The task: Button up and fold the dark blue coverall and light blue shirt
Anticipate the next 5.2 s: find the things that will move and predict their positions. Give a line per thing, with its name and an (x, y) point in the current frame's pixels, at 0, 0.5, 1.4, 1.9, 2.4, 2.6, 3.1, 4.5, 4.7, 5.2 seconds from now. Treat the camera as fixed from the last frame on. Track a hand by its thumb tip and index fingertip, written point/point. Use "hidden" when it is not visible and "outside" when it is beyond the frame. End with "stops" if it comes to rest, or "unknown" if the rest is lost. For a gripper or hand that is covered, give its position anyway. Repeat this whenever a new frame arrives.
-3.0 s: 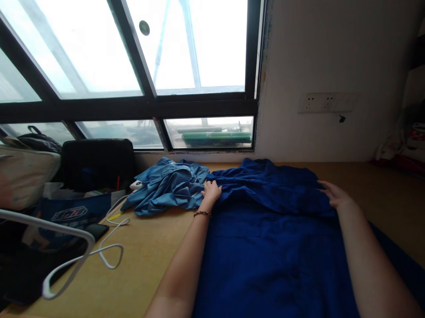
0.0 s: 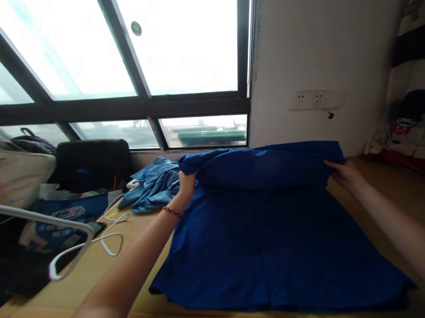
dark blue coverall: (266, 219) (270, 237) (268, 252) (269, 248) (268, 240) (266, 246) (265, 241) stops
left hand: (200, 167)/(197, 161) (181, 238)/(190, 227) (174, 263)/(189, 252) (168, 290)/(194, 271) (178, 295)/(201, 263) (236, 281)/(244, 258) (240, 262)/(244, 266) (236, 235)/(237, 232) (237, 229)/(239, 230) (229, 225)/(233, 226)
right hand: (324, 162)/(325, 155) (360, 240)/(350, 223) (401, 266)/(364, 245) (404, 298)/(362, 273) (403, 292)/(371, 261) (304, 274)/(292, 246) (263, 270)/(251, 256) (302, 242)/(298, 227) (284, 231)/(278, 223) (284, 220)/(280, 223)

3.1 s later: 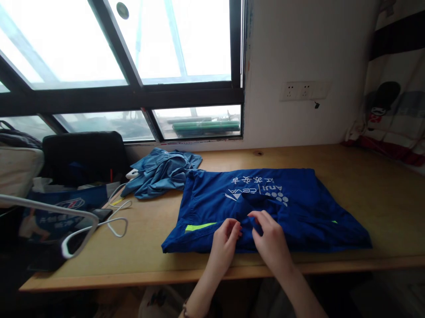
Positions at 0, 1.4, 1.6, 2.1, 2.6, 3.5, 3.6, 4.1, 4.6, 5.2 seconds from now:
left hand: (238, 223)/(242, 227) (234, 204)/(235, 203) (235, 200)/(236, 201) (228, 200)/(232, 200) (228, 204)/(227, 200) (243, 205)/(243, 202) (240, 199)/(240, 200) (239, 192)/(239, 189) (254, 220)/(252, 203) (256, 240)/(259, 236)
right hand: (257, 228)/(247, 219) (287, 207)/(285, 198) (273, 201)/(268, 196) (274, 193)/(270, 196) (274, 192)/(270, 189) (273, 204)/(265, 191) (273, 204)/(265, 193) (270, 199)/(270, 197) (275, 194)/(273, 191) (275, 242)/(264, 224)

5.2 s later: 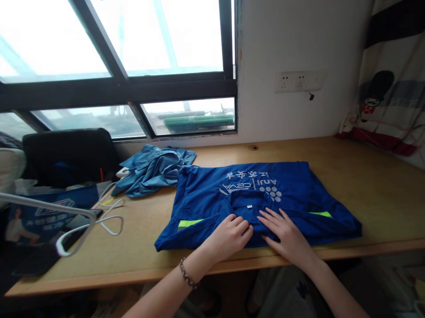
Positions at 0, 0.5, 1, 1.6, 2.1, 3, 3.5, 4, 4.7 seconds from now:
dark blue coverall: (251, 204) (251, 204) (252, 205) (252, 205) (253, 205) (262, 207) (302, 206) (316, 207) (315, 198)
left hand: (250, 234)/(252, 231) (243, 233)/(249, 211) (212, 235)/(234, 218) (195, 243)/(203, 224) (187, 246)/(193, 226) (181, 242)/(187, 224) (221, 191)/(228, 184) (238, 172)/(245, 166) (281, 211)/(271, 188)
right hand: (268, 235)/(258, 218) (270, 238)/(266, 211) (299, 234)/(274, 213) (309, 229)/(301, 209) (332, 225)/(328, 210) (292, 217)/(282, 201) (324, 232)/(319, 213) (336, 259)/(320, 245) (324, 227)/(317, 206)

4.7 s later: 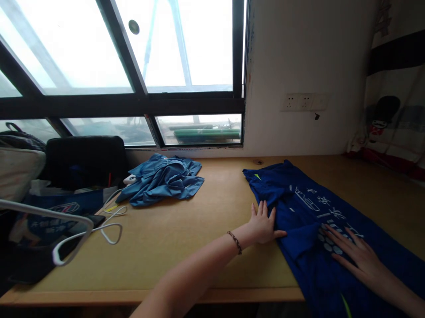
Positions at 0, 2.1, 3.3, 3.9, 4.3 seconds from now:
dark blue coverall: (324, 223) (324, 197) stops
light blue shirt: (163, 179) (159, 180) (225, 237) (224, 241) (220, 243)
left hand: (287, 235)/(276, 207) (180, 191)/(182, 190) (210, 206)/(211, 201) unknown
right hand: (335, 258)/(326, 232) (320, 193)/(319, 191) (267, 296)/(253, 283) (247, 209)/(247, 196) (297, 216)/(300, 214)

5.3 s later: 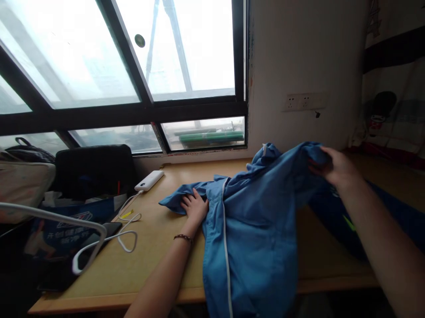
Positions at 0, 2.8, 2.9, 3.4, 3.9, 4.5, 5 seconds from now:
light blue shirt: (251, 225) hidden (245, 243) (238, 247) (241, 245) (236, 239) (234, 238)

